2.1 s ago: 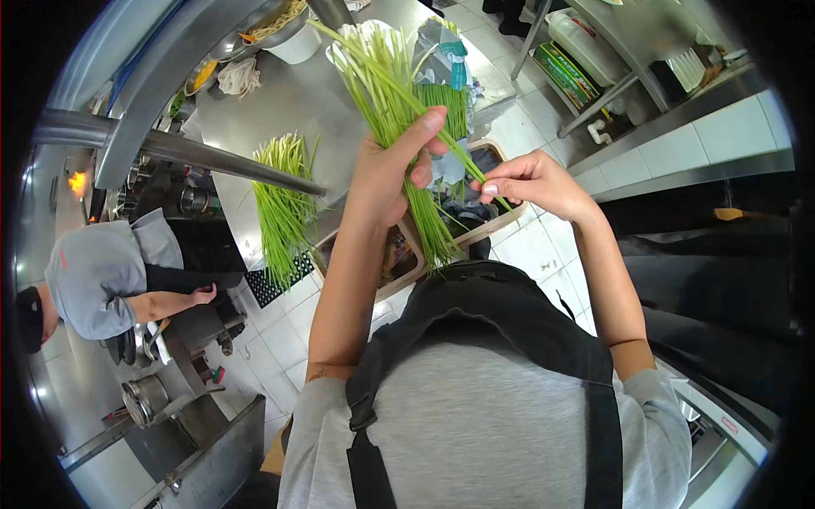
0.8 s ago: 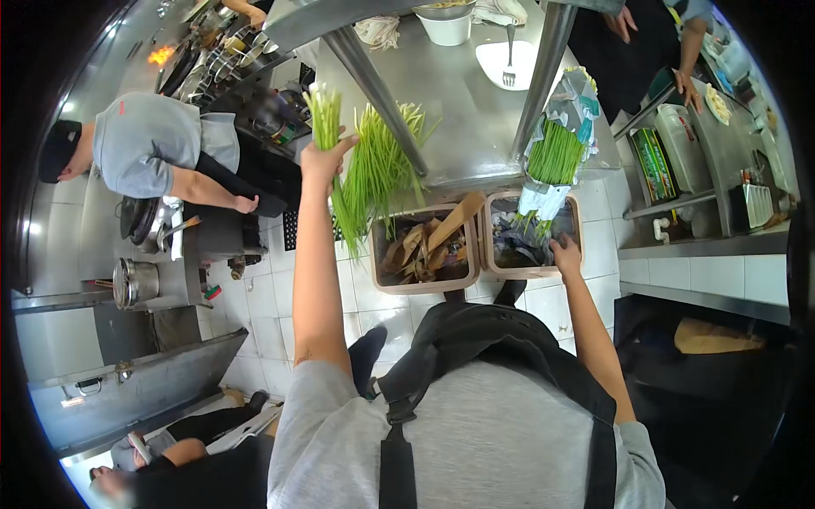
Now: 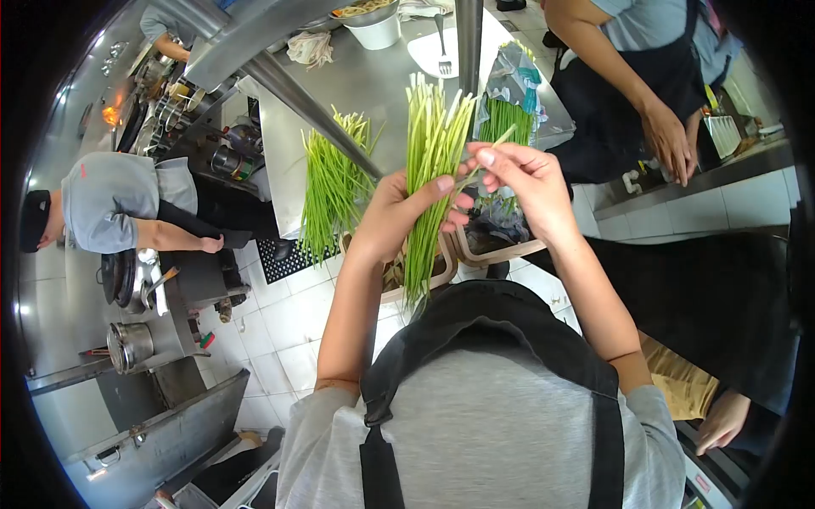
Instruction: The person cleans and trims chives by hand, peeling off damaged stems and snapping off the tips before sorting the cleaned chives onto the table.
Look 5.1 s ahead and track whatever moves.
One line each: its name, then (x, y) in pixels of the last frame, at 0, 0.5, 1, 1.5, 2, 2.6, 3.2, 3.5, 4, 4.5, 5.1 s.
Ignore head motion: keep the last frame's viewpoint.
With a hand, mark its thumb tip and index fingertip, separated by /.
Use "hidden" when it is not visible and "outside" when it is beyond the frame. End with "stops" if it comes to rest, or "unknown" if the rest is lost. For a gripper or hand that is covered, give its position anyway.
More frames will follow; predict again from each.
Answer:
bunch of green chives: (427, 185) (464, 207) (445, 195) (463, 183) (462, 185) (421, 172) (456, 161) (436, 189) (509, 172) (503, 170) (489, 161)
thin wilted chive stem: (476, 169) (535, 198) (540, 209) hidden hidden hidden hidden hidden hidden hidden hidden
single chive stalk: hidden hidden hidden hidden hidden (533, 166) (554, 176) (590, 174) (573, 162) (542, 174) (532, 184)
left hand: (452, 184)/(460, 174) (495, 222)/(495, 201) (470, 198)/(474, 179) (487, 195)/(484, 181) (484, 196)/(487, 189) (457, 168)/(451, 159) (494, 157)/(486, 156) (469, 187)/(462, 187) (543, 190)/(538, 178) (532, 172)/(537, 172) (529, 165)/(521, 165)
right hand: (485, 155)/(473, 152) (575, 167)/(551, 161) (568, 191)/(558, 190) (527, 170)/(522, 161) (502, 166)/(496, 166) (549, 136)/(538, 134) (550, 170)/(546, 168) (588, 161)/(582, 160) (576, 141)/(568, 132) (548, 156)/(528, 128) (548, 176)/(537, 169)

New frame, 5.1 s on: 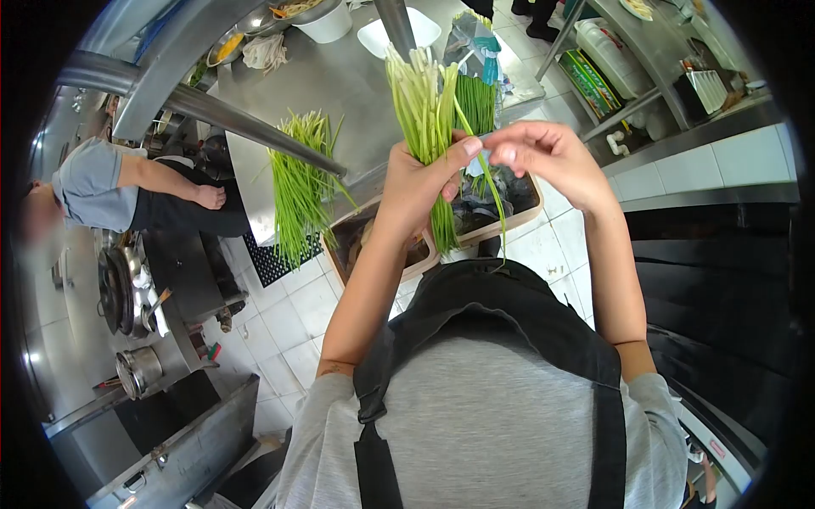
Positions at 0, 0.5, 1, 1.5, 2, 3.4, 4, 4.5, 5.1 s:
bunch of green chives: (430, 146) (414, 137) (359, 130) (313, 193) (263, 192) (410, 157) (367, 147) (428, 136) (432, 129)
single chive stalk: (483, 163) (467, 159) (427, 127) (385, 180) hidden hidden hidden hidden hidden
left hand: (474, 143)/(469, 144) (456, 130)/(449, 133) (394, 106)/(388, 110) (337, 166)/(338, 170) (266, 159)/(265, 163) (445, 160)/(449, 150) (390, 132)/(400, 126) (465, 120)/(473, 126) (478, 121)/(475, 127)
right hand: (500, 152)/(489, 146) (500, 137)/(491, 143) (507, 170)/(499, 165) (478, 179)/(476, 189) (498, 191)/(488, 197) (454, 124)/(451, 127) (503, 80)/(488, 72) (501, 76)/(478, 66) (504, 97)/(495, 91)

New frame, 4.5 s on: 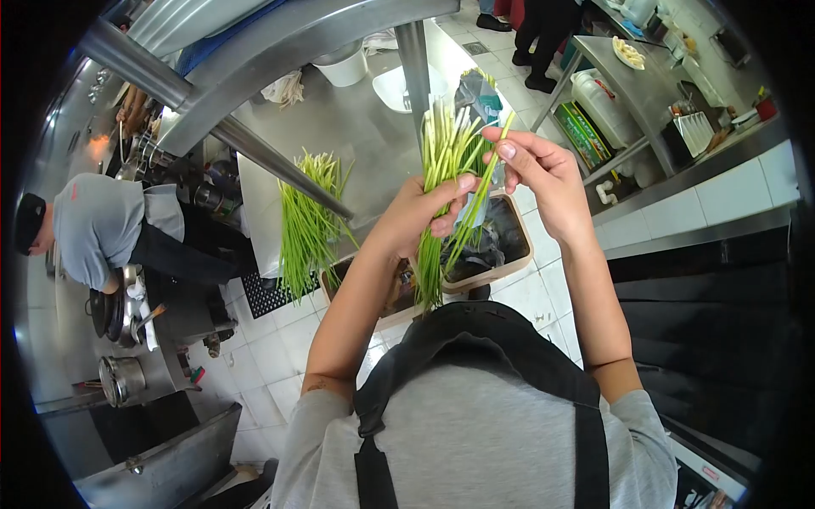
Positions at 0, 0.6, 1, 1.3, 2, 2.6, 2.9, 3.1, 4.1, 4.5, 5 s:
bunch of green chives: (438, 193) (443, 188) (440, 192) (425, 183) (419, 136) (325, 191) (248, 235) (272, 227) (324, 252) (396, 202) (422, 208)
single chive stalk: (481, 191) (481, 193) (481, 189) (459, 193) (467, 172) (399, 185) (262, 212) hidden hidden hidden hidden
thin peeled chive leaf: hidden hidden (511, 198) (547, 175) hidden hidden hidden hidden hidden hidden hidden
left hand: (472, 182)/(477, 187) (483, 183)/(479, 188) (479, 192)/(477, 193) (460, 177)/(458, 173) (460, 114)/(454, 120) (363, 165)/(362, 161) (256, 205)/(260, 205) (275, 191)/(275, 199) (344, 239)/(355, 221) (423, 207)/(409, 174) (457, 206)/(457, 201)
right hand: (506, 147)/(487, 135) (506, 164)/(499, 158) (547, 138)/(537, 134) (616, 151)/(606, 143) (508, 215)/(480, 216) (459, 225)/(446, 237) (462, 231)/(453, 235) (498, 239)/(491, 241) (357, 195)/(356, 182) (411, 207)/(416, 203) (536, 110)/(520, 106)

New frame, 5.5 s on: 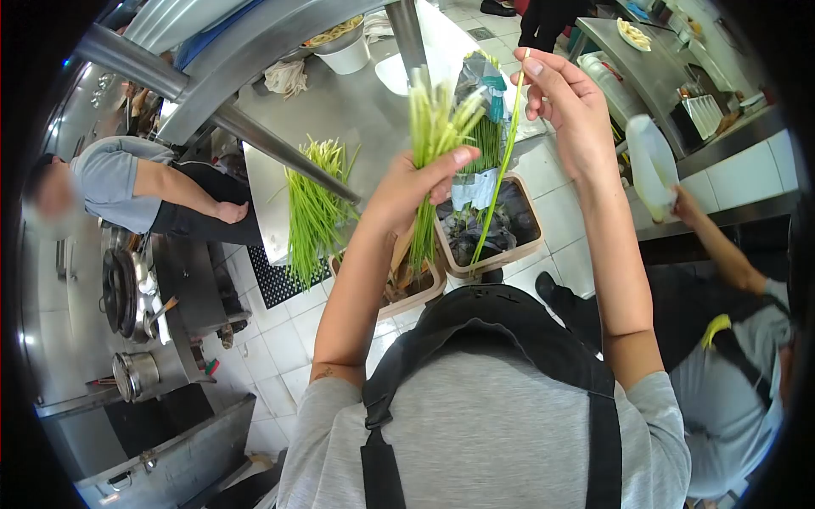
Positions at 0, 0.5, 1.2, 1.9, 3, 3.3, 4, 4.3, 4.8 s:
bunch of green chives: (430, 172) (462, 142) (386, 159) (302, 242) (328, 245) (365, 223) (378, 179) (439, 160) (453, 157)
single chive stalk: (504, 163) (518, 165) (459, 170) (360, 214) hidden hidden hidden hidden hidden
single chive stalk: hidden hidden hidden hidden hidden (410, 180) (525, 148) (497, 158) (496, 151)
left hand: (467, 156)/(472, 157) (509, 140)/(507, 137) (416, 130)/(412, 134) (295, 205)/(300, 212) (343, 233)/(362, 217) (383, 203)/(405, 200) (389, 150)/(398, 157) (486, 154)/(480, 145) (498, 153)/(493, 151)
right hand: (531, 65)/(515, 55) (525, 63)/(505, 50) (485, 200)/(475, 207) (457, 214)/(448, 224) (391, 196)/(384, 190) (410, 174)/(413, 177) (550, 85)/(567, 105) (511, 96)/(531, 112) (518, 136)/(510, 131)

